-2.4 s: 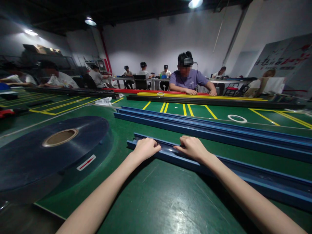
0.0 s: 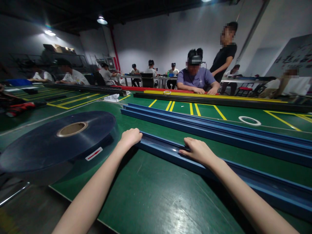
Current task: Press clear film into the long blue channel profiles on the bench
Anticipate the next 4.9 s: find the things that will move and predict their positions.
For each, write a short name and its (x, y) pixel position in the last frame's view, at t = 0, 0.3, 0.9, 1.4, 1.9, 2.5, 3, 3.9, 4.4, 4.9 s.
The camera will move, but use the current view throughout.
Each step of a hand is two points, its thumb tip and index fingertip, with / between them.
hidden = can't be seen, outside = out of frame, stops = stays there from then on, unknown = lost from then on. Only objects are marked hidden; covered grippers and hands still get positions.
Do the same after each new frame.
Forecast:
long blue channel profile: (227, 172) (228, 171) (252, 180) (266, 187) (248, 168) (230, 154) (222, 151) (220, 143) (220, 139) (219, 137)
left hand: (139, 134)/(138, 136) (137, 129)/(136, 132) (200, 157)/(198, 150) (236, 189)/(219, 159) (202, 158)/(196, 141) (176, 139)/(175, 128) (200, 139)/(196, 134) (201, 132)/(198, 127) (199, 130)/(197, 125) (196, 128)/(196, 124)
right hand: (180, 150)/(186, 149) (181, 150)/(186, 148) (214, 151)/(214, 155) (235, 155)/(236, 159) (244, 162)/(242, 153) (235, 159)/(241, 148) (216, 152)/(224, 142) (217, 145)/(223, 134) (216, 141)/(222, 131) (214, 137)/(220, 129)

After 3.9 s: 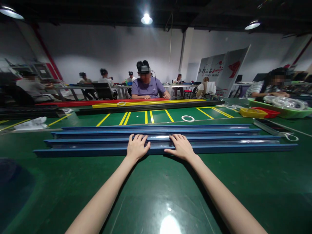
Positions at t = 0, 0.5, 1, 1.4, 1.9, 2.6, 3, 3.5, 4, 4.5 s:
long blue channel profile: (165, 148) (166, 144) stops
long blue channel profile: (164, 126) (164, 126) (164, 126) (164, 126) (164, 126) (161, 125) (162, 122) (164, 126) (166, 145) (166, 153)
left hand: (150, 142)/(149, 137) (149, 140)/(148, 135) (147, 138)/(147, 133) (149, 135)/(148, 131) (155, 127)/(153, 123) (157, 127)/(153, 124) (154, 124)/(152, 119) (157, 129)/(153, 120) (163, 151)/(156, 137) (160, 158)/(154, 144)
right hand: (164, 150)/(169, 137) (164, 146)/(169, 134) (162, 143)/(167, 133) (166, 135)/(168, 129) (166, 127)/(167, 122) (163, 127)/(166, 125) (163, 123)/(165, 118) (168, 127)/(174, 122) (174, 150)/(179, 140) (171, 156)/(176, 146)

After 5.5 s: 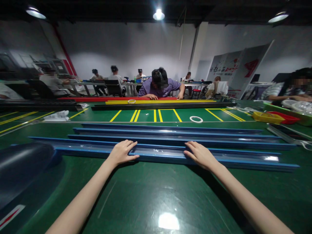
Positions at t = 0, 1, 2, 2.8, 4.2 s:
long blue channel profile: (161, 155) (144, 153) (130, 154) (122, 153) (125, 154)
clear film strip: hidden hidden hidden (165, 193) (184, 191)
left hand: (139, 156)/(138, 143) (157, 150)/(159, 145) (164, 151)/(164, 149) (162, 156)/(165, 152) (191, 214)/(184, 185)
right hand: (184, 152)/(184, 145) (180, 148)/(180, 148) (175, 150)/(175, 151) (192, 153)/(191, 151) (193, 156)/(191, 150)

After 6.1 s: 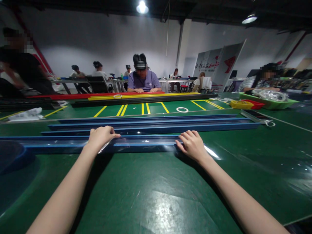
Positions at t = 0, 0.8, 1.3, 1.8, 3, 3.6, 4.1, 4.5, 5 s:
left hand: (122, 134)/(114, 137) (115, 134)/(106, 137) (112, 132)/(103, 137) (102, 132)/(96, 134) (134, 139)/(135, 134) (147, 141)/(148, 134) (141, 138)/(141, 132) (149, 143)/(148, 134) (132, 139)/(133, 134)
right hand: (177, 141)/(179, 140) (181, 145)/(173, 138) (171, 146)/(175, 135) (173, 144)/(176, 137) (174, 142)/(180, 134) (172, 142)/(175, 135) (176, 141)/(179, 135) (175, 140)/(176, 136) (178, 139)/(178, 137)

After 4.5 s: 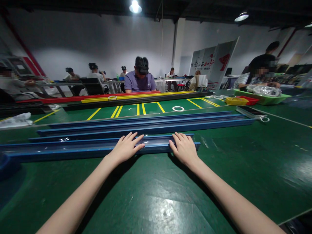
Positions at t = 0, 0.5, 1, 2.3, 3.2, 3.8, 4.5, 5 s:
left hand: (143, 145)/(143, 136) (126, 142)/(128, 136) (143, 146)/(144, 137) (138, 144)/(140, 137) (142, 145)/(143, 137) (129, 143)/(133, 137) (139, 145)/(141, 137) (144, 143)/(146, 139)

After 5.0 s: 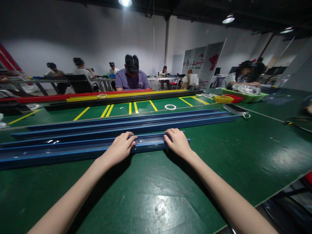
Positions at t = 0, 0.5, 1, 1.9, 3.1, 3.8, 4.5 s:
left hand: (135, 142)/(138, 138) (154, 149)/(153, 143) (156, 146)/(155, 142) (155, 146)/(157, 140) (155, 146)/(155, 143) stops
right hand: (166, 135)/(165, 134) (188, 125)/(186, 131) (186, 127)/(186, 135) (185, 133)/(189, 139) (184, 137)/(185, 138) stops

